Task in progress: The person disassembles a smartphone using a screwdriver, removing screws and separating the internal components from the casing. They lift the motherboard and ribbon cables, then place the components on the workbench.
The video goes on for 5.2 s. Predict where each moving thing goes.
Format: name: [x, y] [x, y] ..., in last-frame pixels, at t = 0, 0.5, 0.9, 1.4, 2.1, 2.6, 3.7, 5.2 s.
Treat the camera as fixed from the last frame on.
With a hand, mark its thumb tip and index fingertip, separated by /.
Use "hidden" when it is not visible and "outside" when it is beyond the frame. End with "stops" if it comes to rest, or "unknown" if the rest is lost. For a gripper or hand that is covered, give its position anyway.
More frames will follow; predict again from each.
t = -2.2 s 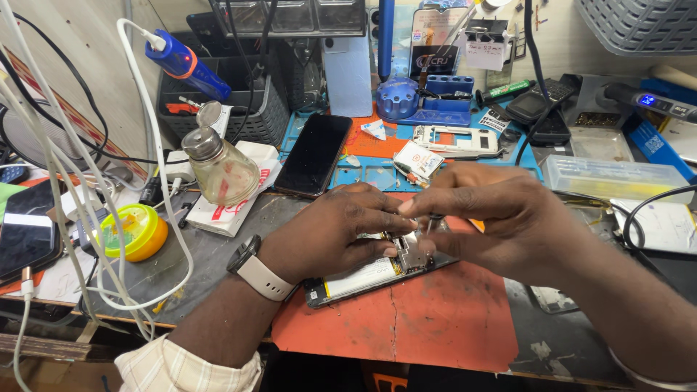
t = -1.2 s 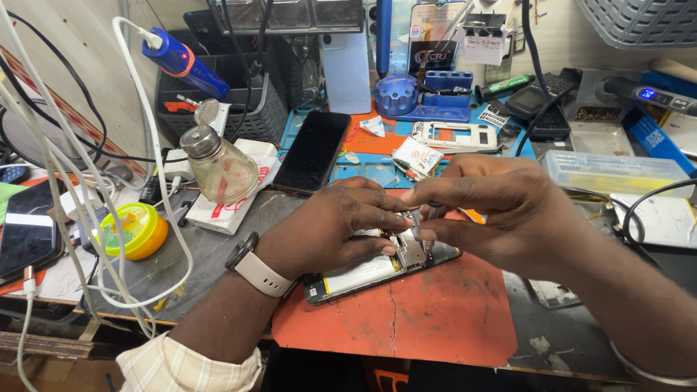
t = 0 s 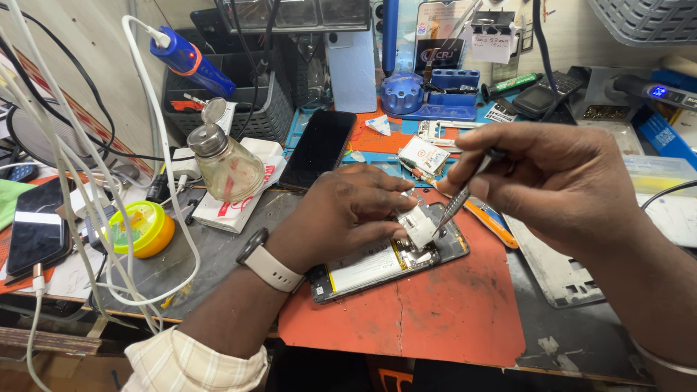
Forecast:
silver precision screwdriver: [462, 196] [453, 161] [452, 199] [450, 211] [470, 220] [478, 209] [464, 198] [459, 199]
opened smartphone with white battery: [378, 262] [382, 245] [376, 256] [374, 253] [368, 264] [364, 250] [359, 245] [381, 247]
small silver metal shield plate: [417, 226] [423, 208] [417, 221] [419, 223] [441, 252] [445, 236] [436, 222] [436, 222]
left hand: [400, 238]/[411, 206] [390, 286]/[378, 206] [377, 299]/[373, 222] [366, 294]/[379, 221] [357, 301]/[380, 235] [353, 286]/[371, 222] [360, 283]/[364, 220] [404, 294]/[414, 224]
right hand: [483, 184]/[466, 149] [458, 178]/[452, 152] [426, 228]/[417, 181] [422, 241]/[414, 200] [444, 252]/[459, 209] [449, 244]/[483, 224] [429, 245]/[452, 194] [430, 247]/[447, 193]

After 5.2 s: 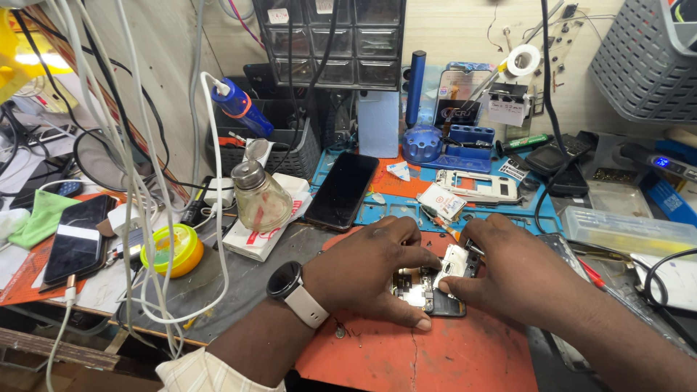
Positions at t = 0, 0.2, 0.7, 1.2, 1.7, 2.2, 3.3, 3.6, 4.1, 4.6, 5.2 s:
silver precision screwdriver: [475, 248] [474, 249] [475, 249] [472, 247] [470, 245] [468, 248] [480, 248] [474, 252] [483, 344] [471, 295] [477, 345]
opened smartphone with white battery: [401, 287] [402, 287] [392, 300] [389, 297] [384, 299] [383, 296] [366, 285] [362, 280] stops
small silver metal shield plate: [453, 268] [452, 267] [457, 263] [450, 263] [453, 262] [451, 267] [450, 266] [439, 275] [418, 288] stops
left hand: [422, 335]/[433, 268] [426, 335]/[430, 269] [446, 342]/[423, 273] [438, 334]/[414, 272] [451, 326]/[418, 272] [450, 322]/[415, 278] [454, 273]/[410, 251] [453, 230]/[425, 246] [439, 217]/[410, 229] [434, 215]/[413, 227] [433, 219]/[409, 231]
right hand: [447, 292]/[464, 241] [447, 290]/[465, 241] [445, 289]/[465, 247] [443, 287]/[462, 246] [441, 284]/[464, 251] [441, 287]/[463, 255] [447, 288]/[472, 256] [435, 281]/[457, 256] [483, 379]/[483, 372] [463, 315]/[465, 311] [470, 365]/[471, 367]

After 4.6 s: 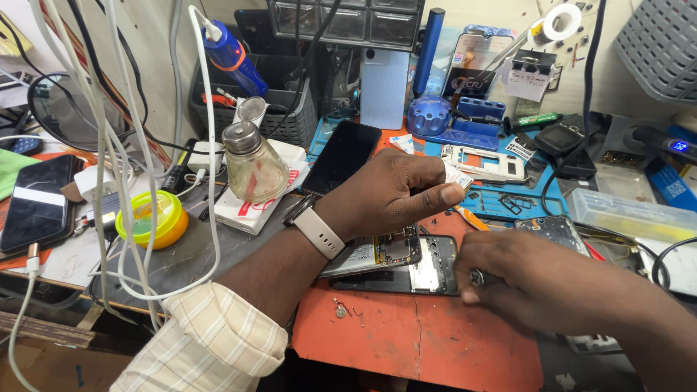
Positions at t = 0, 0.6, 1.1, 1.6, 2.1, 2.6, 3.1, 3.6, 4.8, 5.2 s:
silver precision screwdriver: [481, 279] [486, 331] [478, 255] [478, 257] [469, 241] [551, 212] [518, 188] [505, 195] [489, 200] [483, 202]
opened smartphone with white battery: [362, 255] [362, 255] [362, 255] [362, 255] [371, 265] [403, 287] stops
small silver metal shield plate: [426, 267] [426, 267] [426, 267] [443, 270] [451, 272] [461, 276] stops
black phone display frame: [396, 277] [396, 277] [396, 277] [419, 279] [450, 282] stops
left hand: [460, 192]/[426, 205] [456, 197]/[421, 209] [455, 191]/[450, 179] [453, 188]/[452, 141] [476, 174]/[448, 111] [420, 258]/[438, 225] [405, 267]/[441, 228] [401, 268]/[440, 224] [408, 269]/[430, 227] [411, 270]/[433, 228]
right hand: [472, 299]/[474, 295] [478, 350]/[478, 352] [446, 263]/[447, 260] [467, 305]/[449, 221] [424, 270]/[427, 222] [532, 163]/[514, 167] [503, 196]/[500, 190] [497, 211]/[524, 149] [485, 218]/[505, 155] [478, 223]/[494, 161]

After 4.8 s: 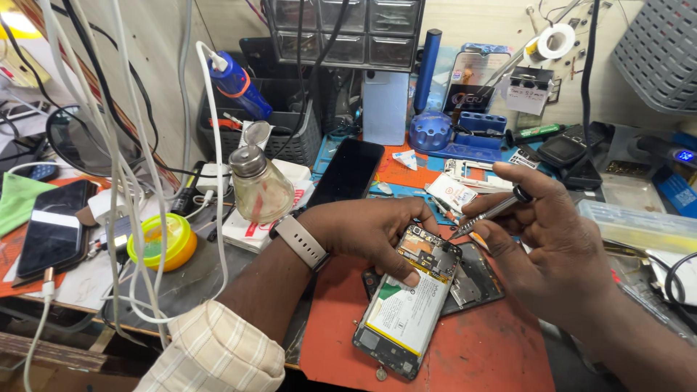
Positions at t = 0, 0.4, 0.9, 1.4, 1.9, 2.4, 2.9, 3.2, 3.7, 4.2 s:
silver precision screwdriver: [488, 215] [483, 217] [485, 219] [476, 230] [460, 228] [450, 255] [449, 248] [483, 264] [482, 234] [451, 246]
right hand: [485, 232]/[502, 171] [478, 236]/[491, 177] [481, 236]/[494, 176] [452, 239]/[459, 232] [436, 250]/[454, 239] [450, 259]/[440, 236] [458, 253]/[454, 231] [480, 276]/[472, 263] [458, 252]/[465, 232] [451, 257]/[441, 239]

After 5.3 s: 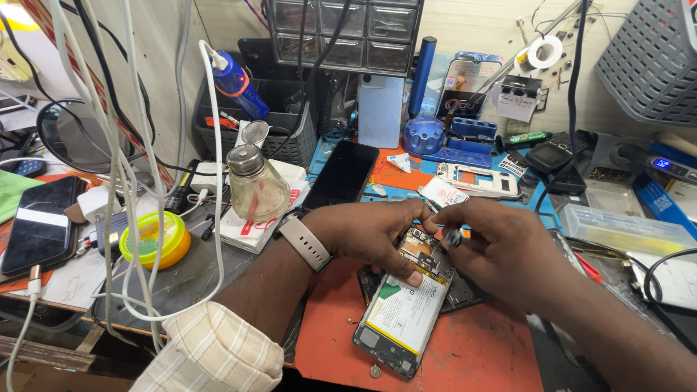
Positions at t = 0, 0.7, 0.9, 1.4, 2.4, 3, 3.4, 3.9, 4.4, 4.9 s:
silver precision screwdriver: [457, 238] [424, 262] [447, 248] [480, 266] [487, 213] [476, 218] [477, 219] [460, 224] stops
left hand: [416, 283]/[433, 232] [417, 288]/[440, 232] [413, 284]/[433, 235] [416, 284]/[428, 236] [418, 287]/[437, 245] [419, 287]/[440, 246] [424, 292]/[444, 244] [418, 300]/[439, 247] [423, 301]/[448, 241] [420, 302]/[440, 249]
right hand: [451, 250]/[439, 221] [434, 262]/[423, 217] [458, 256]/[442, 213] [478, 273]/[458, 249] [493, 216]/[510, 175] [480, 222]/[497, 186] [484, 225]/[497, 190] [460, 235]/[466, 187] [451, 237]/[454, 183] [453, 233]/[457, 184]

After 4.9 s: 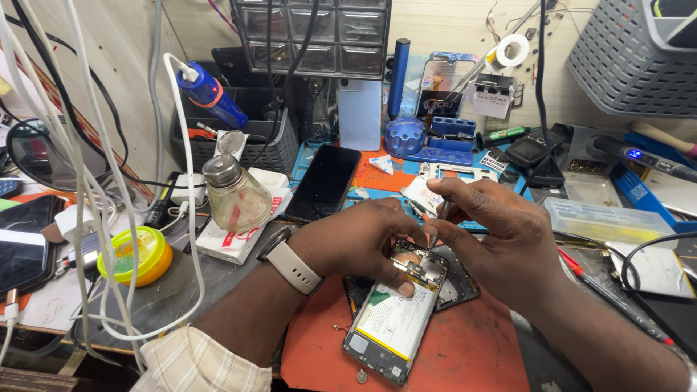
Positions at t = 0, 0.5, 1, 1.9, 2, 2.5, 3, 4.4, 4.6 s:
silver precision screwdriver: [440, 220] [439, 228] [441, 228] [442, 222] [442, 219] [439, 218] [456, 210] stops
left hand: [405, 302]/[424, 248] [405, 299]/[423, 249] [405, 298]/[424, 249] [404, 294]/[422, 248] [405, 295]/[420, 247] [404, 295]/[420, 248] [409, 281]/[417, 245] stops
right hand: [432, 232]/[432, 184] [439, 234]/[429, 189] [435, 237]/[430, 186] [444, 237]/[436, 171] [429, 244]/[433, 172] [428, 251]/[437, 170] [451, 235]/[471, 163] [449, 238]/[454, 177] [450, 236]/[458, 173]

